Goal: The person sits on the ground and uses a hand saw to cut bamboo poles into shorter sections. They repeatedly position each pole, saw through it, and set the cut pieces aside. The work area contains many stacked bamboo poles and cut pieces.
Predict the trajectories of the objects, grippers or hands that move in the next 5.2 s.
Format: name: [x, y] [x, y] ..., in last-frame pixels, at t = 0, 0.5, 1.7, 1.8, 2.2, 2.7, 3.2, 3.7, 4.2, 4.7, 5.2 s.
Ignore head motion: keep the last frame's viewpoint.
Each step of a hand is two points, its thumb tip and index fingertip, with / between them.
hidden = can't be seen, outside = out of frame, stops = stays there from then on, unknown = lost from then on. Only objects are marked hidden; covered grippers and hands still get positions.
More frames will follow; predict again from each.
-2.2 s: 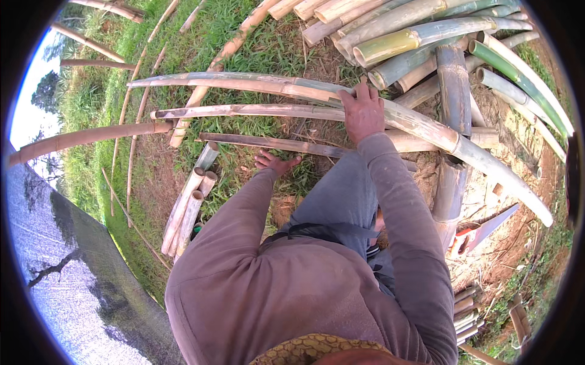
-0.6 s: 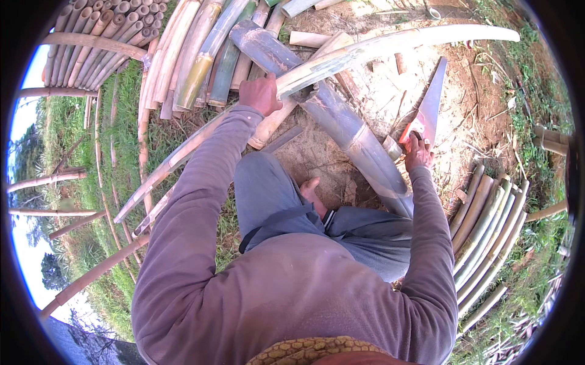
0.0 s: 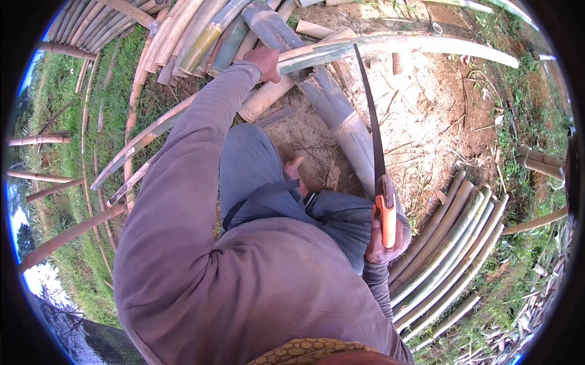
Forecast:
long green-grey bamboo pole: [283, 63] [284, 64] [278, 65] [278, 65] [281, 65] [281, 67] [278, 70] [272, 70] stops
hand saw with orange handle: [379, 164] [351, 156] [373, 133] [353, 117] [340, 109] [333, 86] [338, 98] [324, 63] [342, 119] [349, 143] [346, 128]
thin flat bamboo strip: [187, 104] [189, 101] [208, 115] stops
left hand: [275, 79]/[271, 62] [275, 80]/[272, 64] [295, 76]/[290, 65] [299, 57]/[288, 49] [317, 54]/[298, 51] [318, 56]/[295, 50] [319, 58]/[296, 53] [245, 93]/[236, 72] [242, 94]/[235, 80] stops
right hand: [374, 220]/[386, 213] [359, 211]/[364, 206] [378, 192]/[391, 179] [362, 173]/[382, 155] [349, 163]/[365, 144] [345, 126]/[357, 111] [347, 142]/[359, 126] [336, 95]/[348, 82] [351, 168]/[364, 150] [354, 195]/[368, 176] [357, 184]/[368, 165]

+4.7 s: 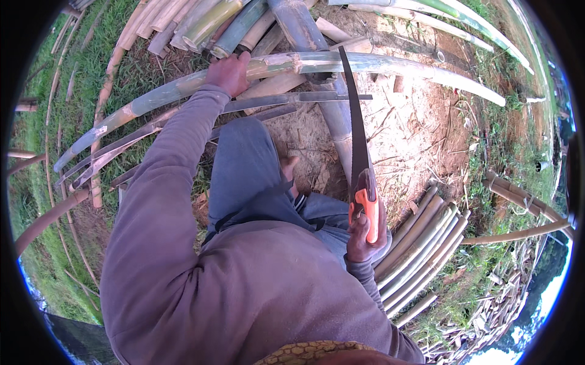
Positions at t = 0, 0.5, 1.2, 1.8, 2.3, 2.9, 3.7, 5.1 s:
hand saw with orange handle: [360, 157] [360, 143] [359, 146] [364, 140] [364, 159] [363, 161] [358, 63] [357, 123]
right hand: [364, 209]/[374, 191] [368, 199]/[375, 181] [367, 199]/[379, 180] [374, 185]/[380, 169] [370, 215]/[382, 195] [368, 212]/[378, 193] [369, 69]/[371, 63] [369, 169]/[376, 154]

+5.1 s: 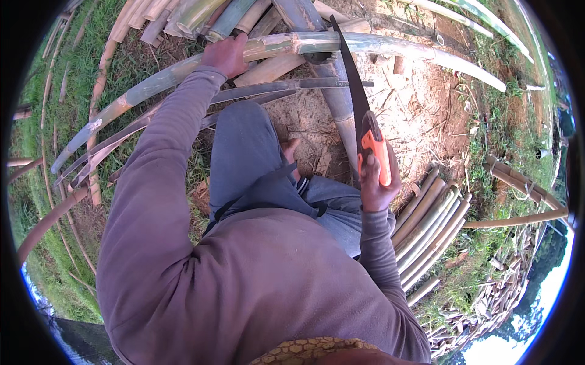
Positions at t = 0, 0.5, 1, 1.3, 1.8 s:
hand saw with orange handle: [360, 105] [355, 69] [352, 46] [364, 128] [363, 129]
right hand: [373, 152]/[379, 136] [370, 108]/[377, 97] [365, 70]/[369, 64] [373, 169]/[384, 150] [372, 183]/[384, 164]

